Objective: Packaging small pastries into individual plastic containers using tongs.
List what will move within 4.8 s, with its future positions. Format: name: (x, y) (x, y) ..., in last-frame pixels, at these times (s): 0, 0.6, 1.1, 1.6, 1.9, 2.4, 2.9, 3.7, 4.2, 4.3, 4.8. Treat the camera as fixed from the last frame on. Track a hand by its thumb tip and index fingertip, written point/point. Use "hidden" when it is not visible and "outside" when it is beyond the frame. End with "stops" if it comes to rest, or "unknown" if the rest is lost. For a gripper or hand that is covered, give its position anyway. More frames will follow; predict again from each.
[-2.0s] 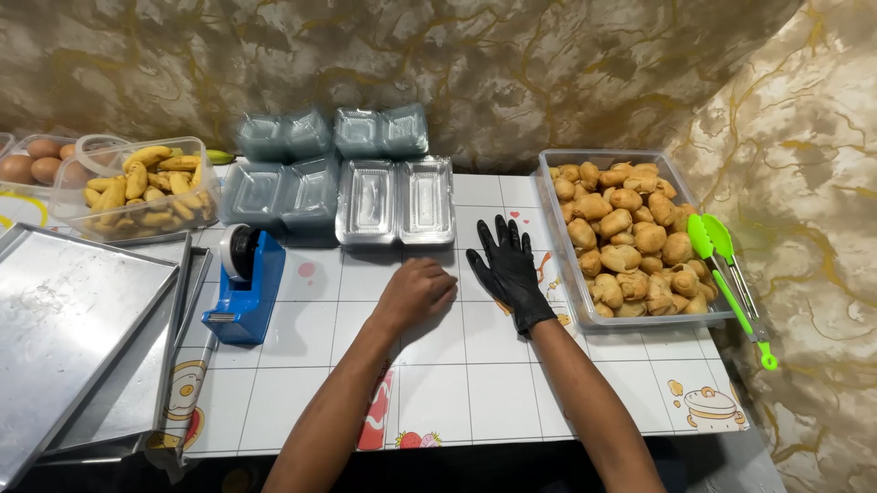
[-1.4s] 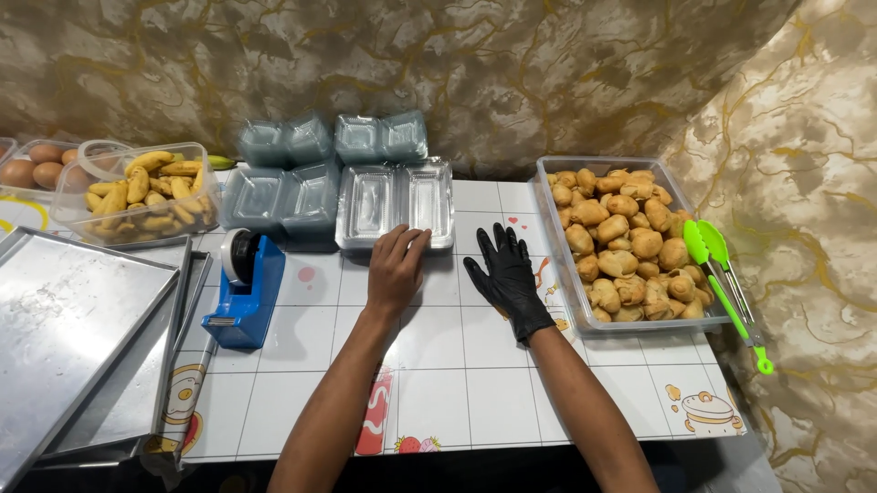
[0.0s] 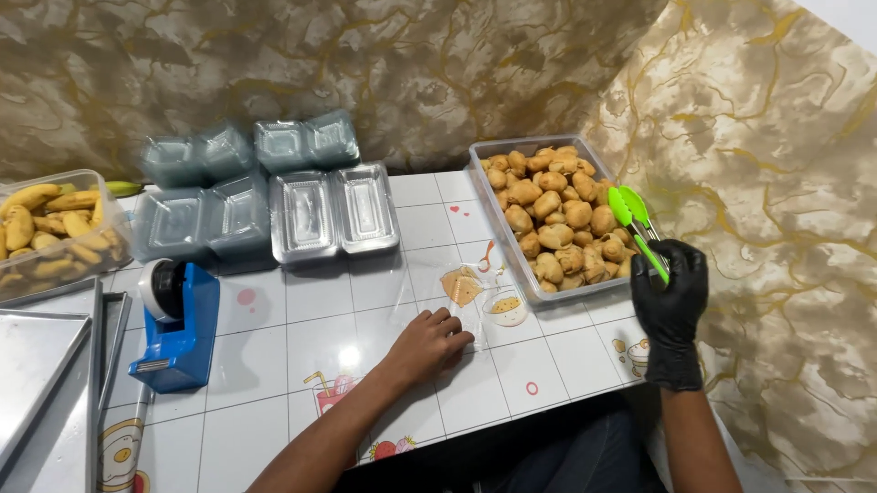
green-tipped metal tongs: (647, 245) (646, 239) (661, 236) (661, 256) (646, 254) (639, 245) (615, 252) (610, 306) (551, 337) (547, 338) (556, 346)
small golden pastry: hidden hidden hidden hidden hidden hidden hidden (517, 267) (470, 311) (465, 310) (464, 319)
left hand: (459, 348)/(464, 341) (462, 341)/(461, 334) (466, 348)/(460, 332) (464, 345)/(460, 331) (464, 345)/(461, 331) (463, 344)/(461, 332) (462, 343)/(459, 330) (458, 333)/(436, 287) (462, 343)/(436, 297) (458, 338)/(436, 300) (450, 333)/(436, 305)
right hand: (636, 258)/(652, 246) (659, 267)/(665, 256) (669, 256)/(675, 249) (672, 258)/(682, 260) (649, 253)/(665, 247) (638, 244)/(644, 229) (625, 260)/(627, 249) (617, 301)/(603, 304) (546, 339)/(546, 337) (541, 342)/(541, 332) (552, 348)/(559, 355)

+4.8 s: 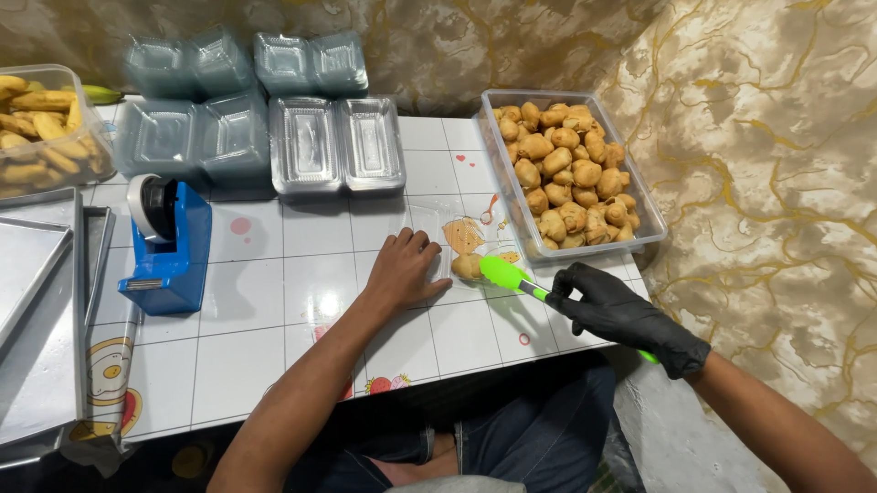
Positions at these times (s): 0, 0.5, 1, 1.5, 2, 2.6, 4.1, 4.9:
green-tipped metal tongs: (555, 300) (558, 283) (599, 245) (656, 244) (656, 129) (546, 76) (615, 120) (469, 169)
left hand: (448, 281)/(436, 252) (448, 288)/(433, 257) (446, 287)/(425, 232) (435, 289)/(413, 239) stops
right hand: (553, 300)/(558, 308) (566, 285)/(560, 284) (593, 251)/(602, 254) (635, 260)/(651, 250) (611, 147)/(621, 141) (527, 108)/(534, 97) (593, 111)/(599, 121) (439, 189)/(459, 185)

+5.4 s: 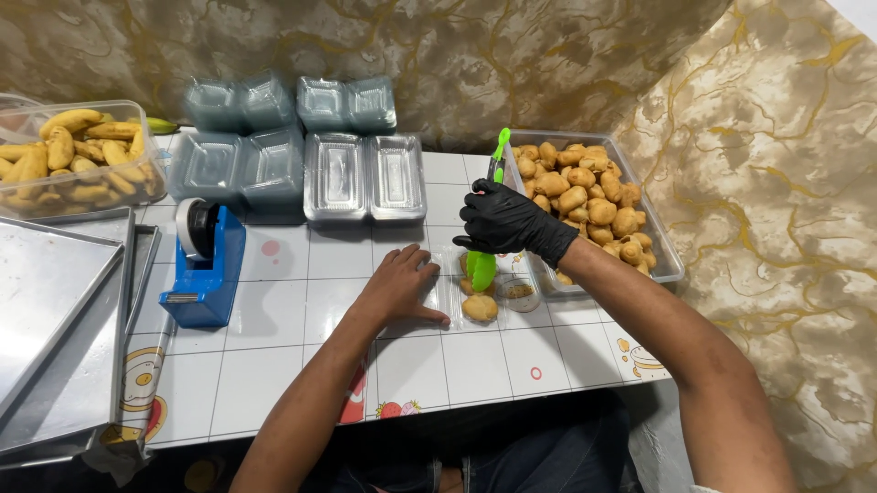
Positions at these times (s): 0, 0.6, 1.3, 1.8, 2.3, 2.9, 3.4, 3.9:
green-tipped metal tongs: (489, 210) (516, 190) (568, 208) (694, 303) (701, 331) (707, 265) (719, 250) (708, 243)
right hand: (459, 234)/(480, 229) (481, 205)/(501, 205) (545, 197)/(556, 202) (752, 279)/(698, 306) (705, 319)/(679, 335) (717, 266)/(699, 288) (701, 227)/(713, 250) (692, 223)/(707, 250)

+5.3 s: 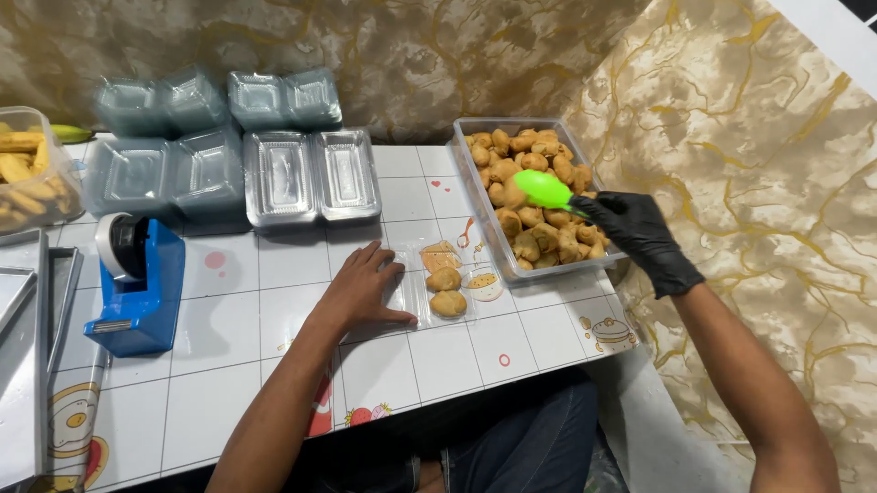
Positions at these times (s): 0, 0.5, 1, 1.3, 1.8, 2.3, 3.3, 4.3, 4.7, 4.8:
green-tipped metal tongs: (582, 205) (511, 224) (498, 229) (517, 220) (522, 222) (534, 277) (567, 209) (605, 218) stops
small golden pastry: (517, 193) (438, 255) stops
left hand: (416, 322)/(402, 271) (414, 322)/(404, 269) (416, 323)/(403, 269) (415, 322)/(403, 268) (414, 323)/(403, 269) (416, 323)/(404, 269) (417, 324)/(405, 269) (394, 277)/(363, 252) (394, 252)/(371, 230) (384, 245)/(378, 224)
right hand: (573, 201)/(588, 224) (492, 239)/(505, 230) (471, 250)/(487, 235) (493, 230)/(511, 224) (508, 227)/(515, 222) (506, 288)/(528, 280) (566, 219)/(574, 225) (605, 233)/(617, 216) (479, 294)/(482, 273) (465, 289)/(467, 267)

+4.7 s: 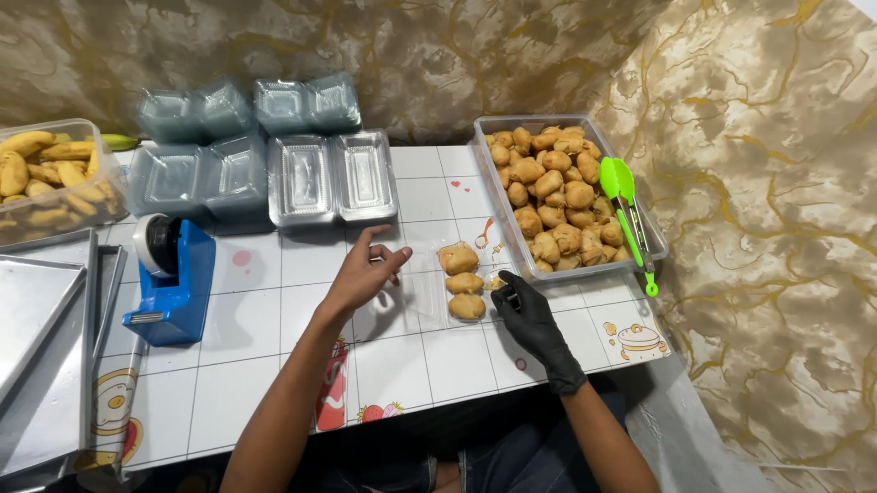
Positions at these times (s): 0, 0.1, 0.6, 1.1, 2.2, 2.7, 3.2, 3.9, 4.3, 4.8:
clear plastic clamshell container: (440, 285) (444, 284) (427, 296) (396, 283) (396, 267) stops
small golden pastry: (466, 305) (466, 305) (435, 318) (391, 303) (374, 274) (372, 269) stops
small golden pastry: (463, 283) (463, 283) (427, 296) (399, 280) (395, 268) (394, 265) stops
small golden pastry: (458, 259) (458, 259) (418, 272) (404, 257) (416, 258) stops
left hand: (407, 252)/(387, 230) (396, 244)/(393, 223) (420, 278)/(396, 249) (390, 261)/(358, 250) (375, 298)/(389, 249) (371, 296)/(385, 256) (210, 281)/(210, 281) (139, 296)/(144, 297) (123, 302)/(134, 302) (129, 336)/(136, 334)
right hand: (495, 295)/(500, 274) (481, 290)/(484, 267) (448, 269)/(441, 264) (423, 268)/(428, 271) (433, 263)/(429, 242) (415, 277)/(407, 263) stops

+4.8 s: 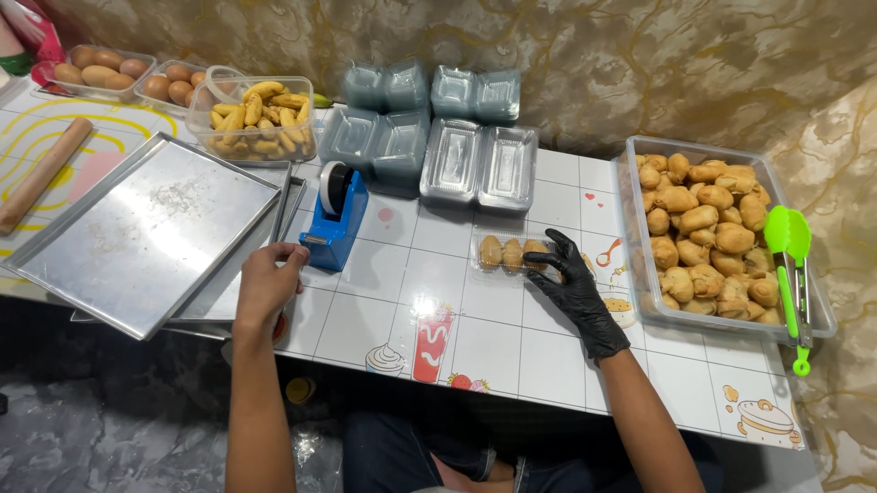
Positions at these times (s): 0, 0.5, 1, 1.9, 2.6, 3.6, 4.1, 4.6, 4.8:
small golden pastry: (536, 253) (536, 253) (536, 253) (536, 235) stops
left hand: (300, 251)/(303, 252) (321, 260)/(327, 260) (510, 259)/(511, 253) (501, 232)/(538, 241) (513, 259)/(529, 248) (514, 262)/(520, 253) stops
right hand: (529, 273)/(526, 255) (530, 274)/(527, 256) (531, 276)/(530, 255) (541, 252)/(541, 240) (554, 254)/(559, 254) (531, 274)/(527, 277) (530, 272)/(528, 279) (536, 274)/(536, 286) (548, 265)/(551, 260)

